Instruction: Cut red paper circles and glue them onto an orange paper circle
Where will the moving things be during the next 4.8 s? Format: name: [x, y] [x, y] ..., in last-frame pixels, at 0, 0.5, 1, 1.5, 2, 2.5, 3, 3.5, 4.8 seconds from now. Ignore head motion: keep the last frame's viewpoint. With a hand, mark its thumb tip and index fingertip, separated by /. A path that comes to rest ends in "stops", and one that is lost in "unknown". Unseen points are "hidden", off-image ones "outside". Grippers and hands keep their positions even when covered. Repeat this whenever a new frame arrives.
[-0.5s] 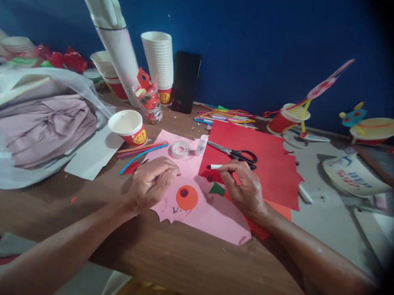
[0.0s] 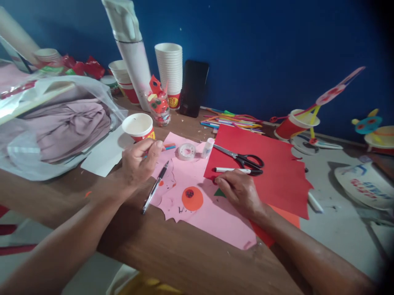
small red paper circle: [214, 179] [214, 179] [214, 179] [211, 179] [208, 179] [204, 178] [201, 178] [187, 160] [183, 164]
small glue bottle with white cap: [208, 148] [208, 148] [208, 148] [208, 148] [208, 148] [208, 148] [208, 148] [208, 148] [194, 164]
left hand: [158, 144]/[158, 159] [160, 146]/[159, 163] [176, 162]/[171, 176] [181, 170]/[181, 178] [192, 173]/[194, 178] [203, 181]/[205, 177] [199, 179]/[201, 181] [185, 161]/[188, 164] [180, 163]/[187, 159]
right hand: [218, 179]/[216, 185] [236, 169]/[231, 168] [220, 181]/[221, 180] [220, 179]/[222, 185] [224, 173]/[218, 181] [211, 176]/[206, 186] [207, 179]/[204, 191] [213, 157]/[215, 146] [199, 169]/[194, 171]

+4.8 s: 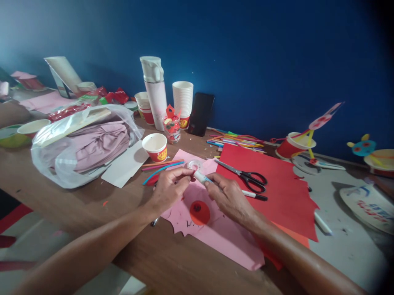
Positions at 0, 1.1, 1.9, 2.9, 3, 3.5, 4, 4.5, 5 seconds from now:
right hand: [208, 182]/[202, 184] [207, 186]/[204, 183] [207, 185]/[207, 181] [208, 181]/[206, 190] [208, 183]/[204, 185] [207, 186]/[206, 181] [209, 184]/[206, 178] stops

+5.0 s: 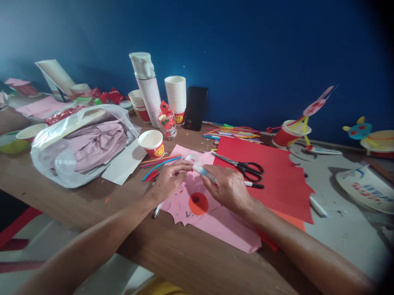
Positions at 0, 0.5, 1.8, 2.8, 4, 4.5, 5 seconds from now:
small red paper circle: hidden hidden [189, 164] [194, 170] [197, 176] [201, 171] [204, 181]
small glue bottle with white cap: [204, 172] [202, 174] [213, 156] [211, 158] stops
left hand: [186, 173]/[195, 171] [186, 173]/[195, 170] [186, 165]/[187, 166] [192, 170]/[194, 173] [195, 175]/[193, 181] [195, 173]/[195, 177] [200, 181]/[199, 183]
right hand: [204, 175]/[202, 170] [204, 177]/[203, 174] [214, 160]/[213, 154] [211, 165]/[210, 161] [205, 178]/[202, 181] [206, 172]/[208, 178] [208, 180]/[210, 186]

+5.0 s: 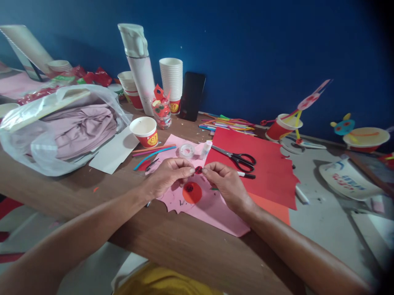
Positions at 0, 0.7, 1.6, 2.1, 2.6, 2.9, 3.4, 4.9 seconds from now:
small red paper circle: [199, 170] [198, 175] [198, 177] [198, 184] [198, 186] stops
left hand: [195, 170]/[194, 172] [193, 176]/[191, 179] [194, 176]/[192, 179] [193, 191]/[193, 198] [202, 232]/[201, 216] [203, 239]/[202, 212] stops
right hand: [203, 169]/[205, 175] [202, 173]/[206, 178] [202, 177]/[205, 182] [203, 181]/[207, 188] [205, 185]/[211, 192] [203, 185]/[208, 193] [204, 188]/[205, 195] [208, 181]/[212, 192]

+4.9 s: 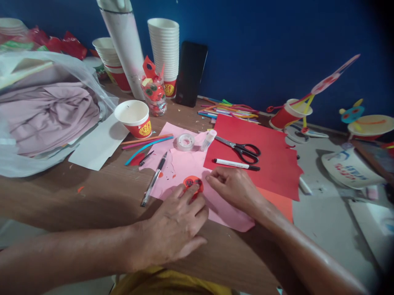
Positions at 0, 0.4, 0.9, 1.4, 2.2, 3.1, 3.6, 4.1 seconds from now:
right hand: [211, 176]/[214, 187] [210, 189]/[201, 186] [207, 191]/[201, 189] [207, 197]/[202, 190] [203, 198]/[200, 190] [217, 185]/[208, 182] [208, 190]/[202, 188] [211, 189]/[202, 188]

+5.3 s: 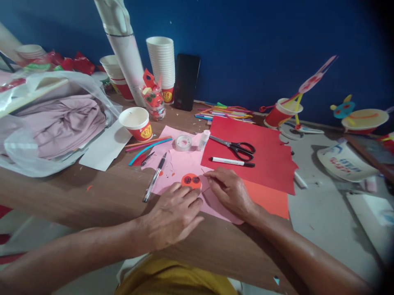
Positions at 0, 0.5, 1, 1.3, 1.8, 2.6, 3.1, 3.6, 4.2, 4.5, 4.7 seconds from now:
orange paper circle: [191, 183] [191, 183] [192, 186] [201, 180] [203, 178] [197, 182] [202, 178] stops
small red paper circle: [196, 180] [196, 180] [197, 183] [207, 177] [208, 174] [204, 179] [208, 174] stops
left hand: [203, 216]/[204, 205] [188, 186]/[184, 175] [190, 183]/[187, 179] [201, 177]/[196, 174] [205, 175]/[200, 175] [195, 183]/[198, 182] [202, 179]/[200, 179] [197, 172]/[202, 170] [197, 172]/[197, 174] [197, 172]/[198, 175] [199, 171]/[197, 172]
right hand: [212, 181]/[204, 177] [213, 180]/[205, 176] [214, 177]/[207, 172] [219, 173]/[210, 177] [211, 178]/[214, 187] [207, 182]/[208, 190] [210, 178]/[212, 186] [213, 176]/[212, 184] [211, 178]/[211, 187] [212, 177]/[213, 186] [212, 177]/[214, 185]

